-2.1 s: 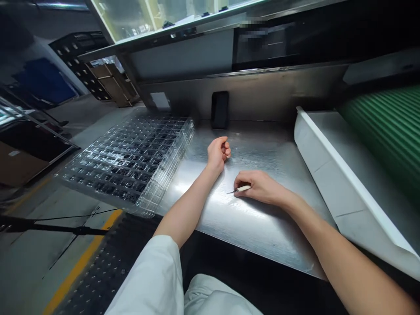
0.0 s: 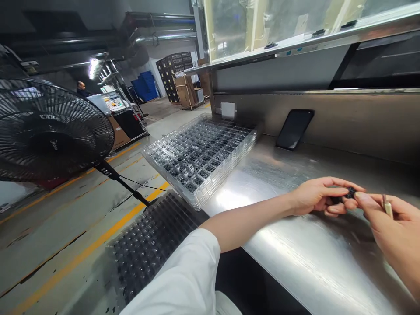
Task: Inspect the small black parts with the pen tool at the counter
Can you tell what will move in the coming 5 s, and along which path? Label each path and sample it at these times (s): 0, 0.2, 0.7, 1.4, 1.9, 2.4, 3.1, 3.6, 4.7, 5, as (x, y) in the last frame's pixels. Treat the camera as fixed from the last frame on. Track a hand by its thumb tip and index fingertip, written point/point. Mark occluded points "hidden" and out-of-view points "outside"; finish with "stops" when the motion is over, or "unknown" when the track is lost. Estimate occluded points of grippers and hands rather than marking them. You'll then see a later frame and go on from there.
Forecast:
pen-shaped trimming tool: (388, 208) (381, 204) (368, 204) (359, 200) (359, 201) (381, 200) (339, 207) (322, 205) (327, 204) (325, 208)
small black plastic part: (350, 192) (347, 190) (340, 180) (349, 182) (348, 183) (350, 193) hidden hidden hidden hidden
left hand: (353, 194)/(362, 191) (351, 192)/(362, 190) (346, 178)/(346, 175) (356, 182)/(354, 178) (356, 183)/(355, 179) (365, 189)/(366, 192) (317, 153)/(311, 166) (230, 132)/(228, 133) (285, 117)/(287, 115) (378, 188)/(359, 181)
right hand: (357, 197)/(356, 201) (360, 199)/(355, 200) (361, 190)/(348, 205) (353, 191)/(359, 213) (351, 191)/(362, 213) (360, 191)/(354, 203) (331, 203)/(328, 204) (314, 203)/(312, 204) (317, 201)/(315, 198) (327, 200)/(329, 197)

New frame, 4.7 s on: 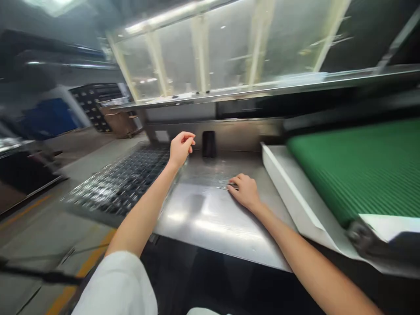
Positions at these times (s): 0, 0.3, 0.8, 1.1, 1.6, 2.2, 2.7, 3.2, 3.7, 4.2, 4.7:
pen-shaped trimming tool: (233, 186) (235, 188) (233, 191) (229, 190) (232, 189) (240, 175) (240, 176) (241, 176) (239, 176) (239, 177) (242, 190)
left hand: (193, 140)/(194, 138) (241, 168)/(237, 167) (239, 175)/(238, 175) (224, 165)/(225, 165) (225, 166)/(225, 167) (234, 168)/(232, 172) (234, 170)/(229, 173) (235, 169)/(233, 172) (230, 167)/(228, 169) (223, 160)/(225, 168) (216, 159)/(218, 169)
right hand: (229, 186)/(228, 184) (233, 183)/(233, 181) (233, 184)/(234, 184) (228, 184)/(228, 185) (227, 188)/(228, 189) (237, 174)/(236, 173) (237, 175)/(236, 172) (237, 174)/(237, 172) (237, 174)/(236, 172) (238, 175)/(235, 173) (237, 180)/(231, 179)

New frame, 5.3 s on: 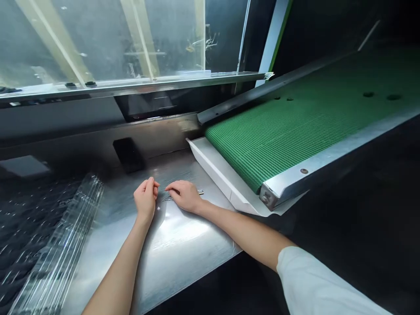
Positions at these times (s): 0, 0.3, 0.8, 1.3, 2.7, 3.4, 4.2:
left hand: (154, 177)/(158, 186) (160, 179)/(164, 188) (162, 179)/(166, 189) (161, 181)/(166, 188) (163, 182)/(166, 192) stops
right hand: (170, 191)/(164, 192) (170, 191)/(164, 192) (171, 190)/(165, 192) (166, 195)/(165, 193) (165, 197)/(168, 193) (165, 197)/(168, 194) (166, 192)/(165, 194)

